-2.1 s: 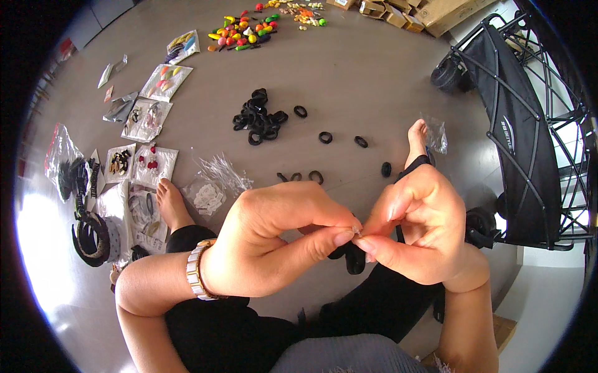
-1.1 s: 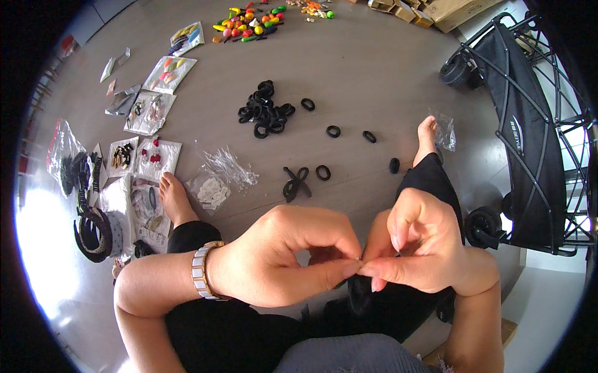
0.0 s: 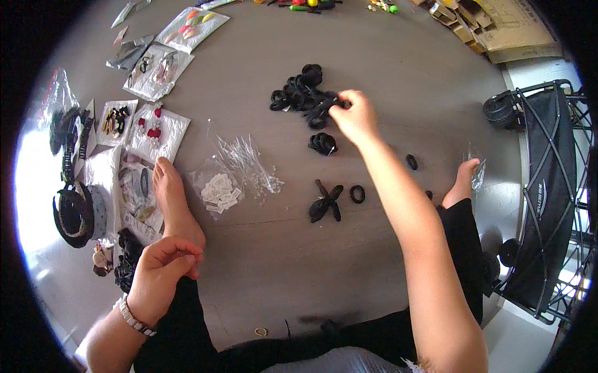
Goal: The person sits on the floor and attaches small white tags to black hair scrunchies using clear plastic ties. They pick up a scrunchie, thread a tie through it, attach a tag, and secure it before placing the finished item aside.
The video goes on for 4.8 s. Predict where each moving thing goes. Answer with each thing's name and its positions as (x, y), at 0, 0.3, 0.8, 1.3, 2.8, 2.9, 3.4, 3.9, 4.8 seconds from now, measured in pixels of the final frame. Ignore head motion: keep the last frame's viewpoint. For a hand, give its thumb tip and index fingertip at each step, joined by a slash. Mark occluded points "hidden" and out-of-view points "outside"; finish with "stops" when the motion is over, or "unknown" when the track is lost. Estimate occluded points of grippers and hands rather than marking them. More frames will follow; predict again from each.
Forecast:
tagged cluster of black scrunchies: (322, 107) (341, 85) (351, 93) (343, 122) (329, 118) stops
small bundle of black scrunchies: (283, 99) (283, 99) (283, 99) (285, 100) (249, 91) stops
tagged bundle of black scrunchies: (326, 201) (326, 201) (326, 201) (326, 201) (351, 191) (351, 189) (365, 186) (369, 186) (372, 199)
small white tag: hidden hidden hidden hidden (355, 188) (355, 188) (364, 188) (368, 195) (371, 197)
left hand: (190, 257)/(198, 251) (190, 257)/(197, 255) (195, 259)/(203, 255) (272, 124)/(276, 100) (336, 187)/(336, 179) (335, 184)/(336, 175) (341, 185)/(339, 172) (333, 190)/(342, 171) (357, 207)/(353, 196)
right hand: (336, 107)/(340, 98) (360, 76)/(351, 71) (365, 73)/(352, 91) (350, 107)/(343, 104) (373, 206)/(357, 170) (375, 206)/(360, 168) (383, 201)/(380, 183) (398, 210)/(396, 165) (378, 212)/(396, 200)

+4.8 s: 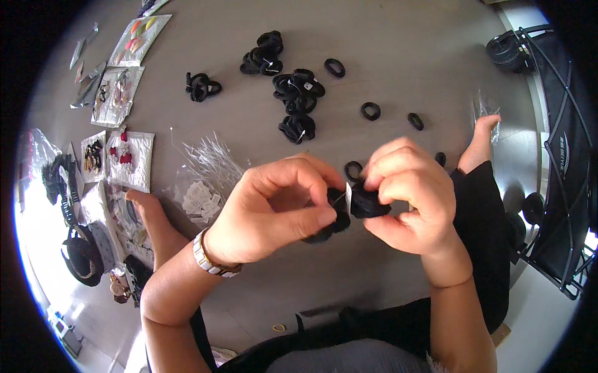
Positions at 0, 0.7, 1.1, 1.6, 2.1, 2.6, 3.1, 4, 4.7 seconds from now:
tagged bundle of black scrunchies: (346, 205) (342, 206) (306, 195) (323, 186) (301, 184) (138, 138) (131, 139) stops
black scrunchie: (335, 67) (335, 67) (335, 67) (335, 67) (335, 67) (335, 67) (335, 67) (337, 67) (366, 162)
black scrunchie: (370, 111) (370, 111) (370, 111) (370, 111) (370, 111) (370, 111) (370, 111) (370, 111) (369, 165)
black scrunchie: (415, 121) (415, 121) (415, 121) (415, 121) (415, 121) (415, 121) (415, 121) (366, 106) (368, 165)
black scrunchie: (353, 171) (353, 171) (353, 171) (353, 171) (353, 171) (353, 171) (353, 171) hidden (365, 162)
small white tag: (349, 197) (340, 193) (303, 177) (325, 161) hidden hidden hidden hidden hidden
left hand: (327, 218)/(322, 201) (332, 209)/(336, 189) (297, 181)/(297, 178) (298, 177)/(303, 147) (303, 184)/(312, 161) (142, 136)/(130, 123) (329, 171)/(331, 154) (327, 59)/(329, 52) (353, 161)/(350, 147)
right hand: (366, 210)/(386, 196) (364, 209)/(380, 192) (326, 197)/(323, 181) (344, 178)/(346, 154) (321, 192)/(318, 162) (294, 110)/(292, 85) (369, 124)/(372, 122) (360, 108)/(355, 101) (368, 154)/(361, 144)

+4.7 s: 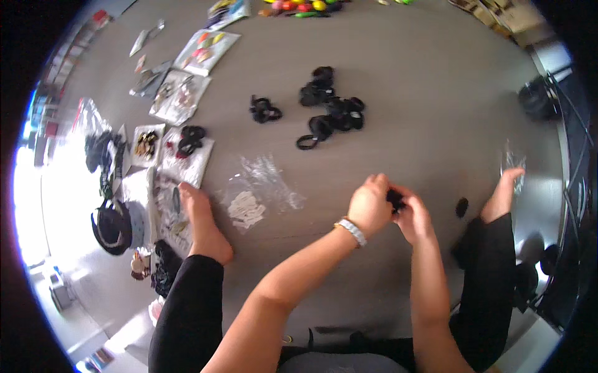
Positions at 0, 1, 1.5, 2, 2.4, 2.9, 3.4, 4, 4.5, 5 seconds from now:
tagged bundle of black scrunchies: (191, 141) (212, 154) outside outside outside outside outside outside outside outside
black scrunchie: (394, 199) (414, 194) stops
left hand: (385, 196)/(383, 184) (196, 148)/(204, 149) outside outside outside outside outside outside outside outside
right hand: (398, 192)/(393, 183) (439, 164)/(438, 149) outside outside outside outside outside outside outside (393, 370)/outside

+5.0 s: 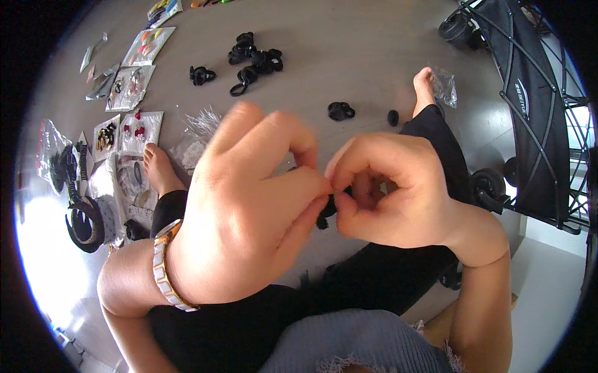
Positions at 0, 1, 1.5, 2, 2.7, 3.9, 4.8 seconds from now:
tagged bundle of black scrunchies: (327, 207) (315, 217) (311, 221) (277, 225) hidden hidden hidden
black scrunchie: hidden hidden hidden hidden (447, 61) (447, 61) (347, 126)
left hand: (298, 197)/(311, 188) (335, 263)/(324, 272) (293, 199)/(285, 219) (273, 201)/(262, 215) (257, 188)/(256, 199) (269, 196)/(268, 194) (255, 220)/(256, 215)
right hand: (346, 198)/(350, 188) (355, 272)/(355, 263) (314, 214)/(323, 207) (276, 207)/(283, 207) (293, 189)/(298, 204) (435, 48)/(437, 39) (332, 156)/(311, 119)

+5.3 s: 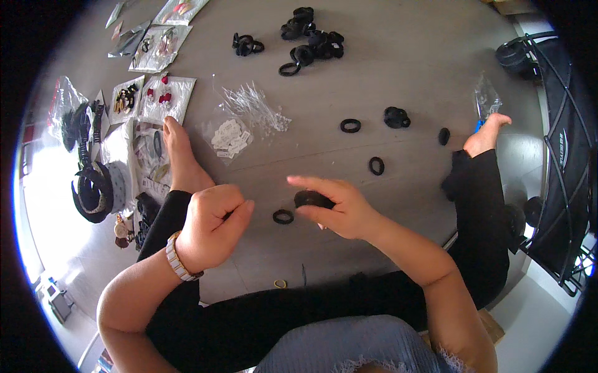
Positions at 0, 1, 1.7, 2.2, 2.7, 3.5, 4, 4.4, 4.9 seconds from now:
black scrunchie: (313, 200) (361, 182) (410, 173) (389, 189) (346, 165) (327, 163) stops
black scrunchie: (313, 200) (362, 182) (420, 170) (389, 173) (345, 165) (314, 180) stops
small white tag: hidden hidden (414, 150) (370, 171) (308, 137) (235, 154) hidden hidden hidden
left hand: (250, 208)/(234, 221) (274, 201)/(347, 174) (334, 268)/(403, 205) (368, 191)/(368, 172) (308, 145)/(305, 153) (229, 152)/(233, 155) (214, 141)/(217, 148) (169, 143)/(171, 140) (169, 155)/(165, 153)
right hand: (301, 214)/(292, 193) (339, 193)/(331, 171) (394, 181)/(401, 140) (394, 190)/(366, 136) (340, 168)/(334, 155) (339, 150)/(333, 150) (279, 157)/(277, 148) (243, 164)/(239, 156) (219, 158)/(218, 154)

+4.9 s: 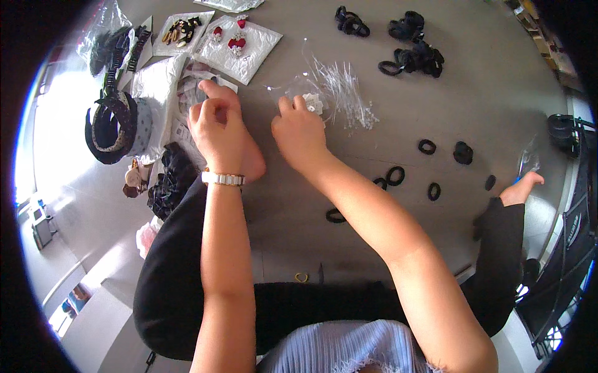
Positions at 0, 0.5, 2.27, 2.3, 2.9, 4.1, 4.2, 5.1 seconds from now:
black scrunchie: (426, 146) (426, 146) (425, 147) (426, 148) (435, 192) (423, 190) (425, 190) (514, 302)
black scrunchie: (434, 191) (434, 191) (434, 191) (434, 191) (431, 192) (420, 190) (423, 190) (509, 292)
black scrunchie: (395, 175) (395, 175) (433, 149) (432, 148) (438, 191) (423, 190) (426, 190) (515, 304)
black scrunchie: (379, 184) hidden (377, 187) (377, 187) (385, 173) (422, 194) (424, 194) (505, 285)
black scrunchie: (335, 215) (335, 215) (379, 187) (379, 188) (383, 181) (428, 201) (430, 200) (510, 296)
clear plastic tie: hidden hidden hidden hidden hidden (359, 117) (363, 114) (493, 272)
left hand: (228, 108)/(223, 105) (223, 109)/(220, 109) (375, 179)/(377, 171) (375, 179)/(376, 172) (382, 183)/(381, 179) (354, 131)/(357, 128) (355, 131)/(358, 128) (485, 269)/(488, 267)
right hand: (285, 130)/(284, 125) (262, 121)/(264, 118) (429, 144)/(435, 142) (428, 145)/(434, 141) (433, 193)/(439, 185) (418, 193)/(422, 185) (420, 192)/(423, 184) (497, 282)/(504, 275)

